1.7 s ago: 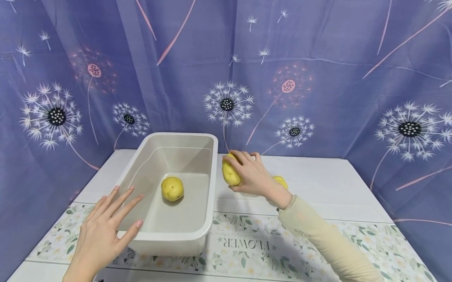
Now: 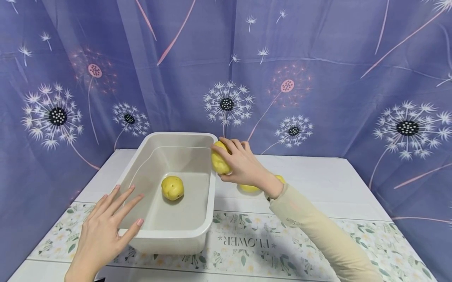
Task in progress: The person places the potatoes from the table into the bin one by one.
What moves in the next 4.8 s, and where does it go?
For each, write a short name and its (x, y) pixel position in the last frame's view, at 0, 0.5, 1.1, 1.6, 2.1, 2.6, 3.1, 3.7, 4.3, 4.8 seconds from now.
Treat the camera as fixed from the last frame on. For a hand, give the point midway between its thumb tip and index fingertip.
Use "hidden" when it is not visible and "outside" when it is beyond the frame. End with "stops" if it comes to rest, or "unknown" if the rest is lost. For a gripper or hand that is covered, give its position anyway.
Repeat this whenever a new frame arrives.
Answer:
yellow potato: (221, 158) (218, 156) (211, 154) (205, 154) (201, 155) (197, 156) (194, 156) stops
right hand: (218, 161) (214, 159) (207, 158) (201, 158) (197, 158) (193, 159) (191, 159) (190, 159) stops

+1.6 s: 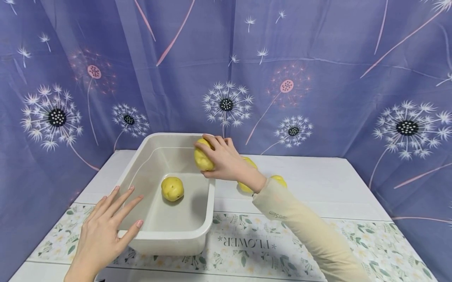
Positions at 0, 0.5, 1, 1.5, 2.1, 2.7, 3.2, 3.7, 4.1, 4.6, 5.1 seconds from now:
yellow potato: (204, 155) (200, 156) (196, 156) (193, 157) (192, 157) (192, 156) (191, 155) (199, 186) stops
right hand: (201, 159) (197, 159) (193, 160) (190, 160) (190, 160) (189, 158) (188, 157) (187, 155) (191, 156) (198, 155) (204, 154)

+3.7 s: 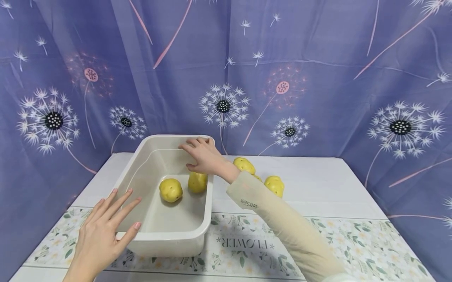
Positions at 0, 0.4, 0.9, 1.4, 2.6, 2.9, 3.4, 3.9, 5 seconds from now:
right hand: (185, 157) (188, 157) (196, 156) (201, 155) (211, 160) (214, 162) (217, 164) (220, 165) (234, 171)

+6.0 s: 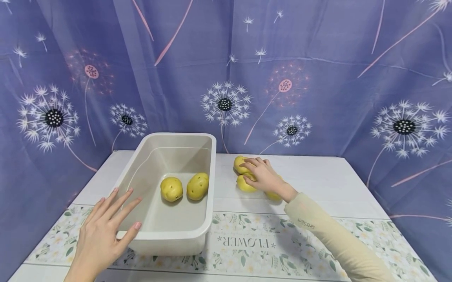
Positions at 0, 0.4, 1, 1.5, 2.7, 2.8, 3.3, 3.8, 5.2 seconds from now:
right hand: (244, 172) (243, 174) (243, 177) (243, 181) stops

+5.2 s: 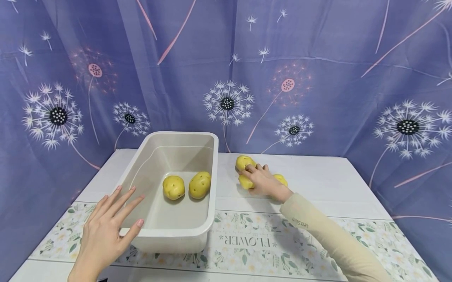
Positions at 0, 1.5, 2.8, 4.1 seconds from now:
yellow potato: (249, 180) (248, 175) (246, 174) (238, 168)
right hand: (247, 182) (246, 177) (244, 177) (237, 171)

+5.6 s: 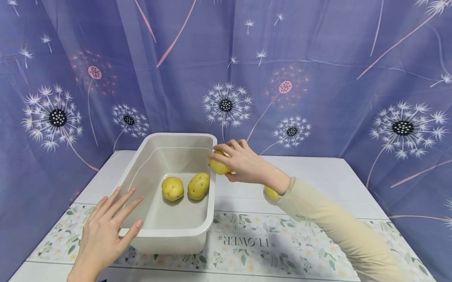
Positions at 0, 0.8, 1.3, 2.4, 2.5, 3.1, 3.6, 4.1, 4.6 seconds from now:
yellow potato: (220, 163) (213, 161) (207, 159) (194, 157) (192, 157) (188, 157) (184, 155) (184, 176) (184, 176)
right hand: (219, 165) (213, 163) (206, 162) (193, 160) (192, 160) (189, 159) (185, 155) (187, 152) (191, 153)

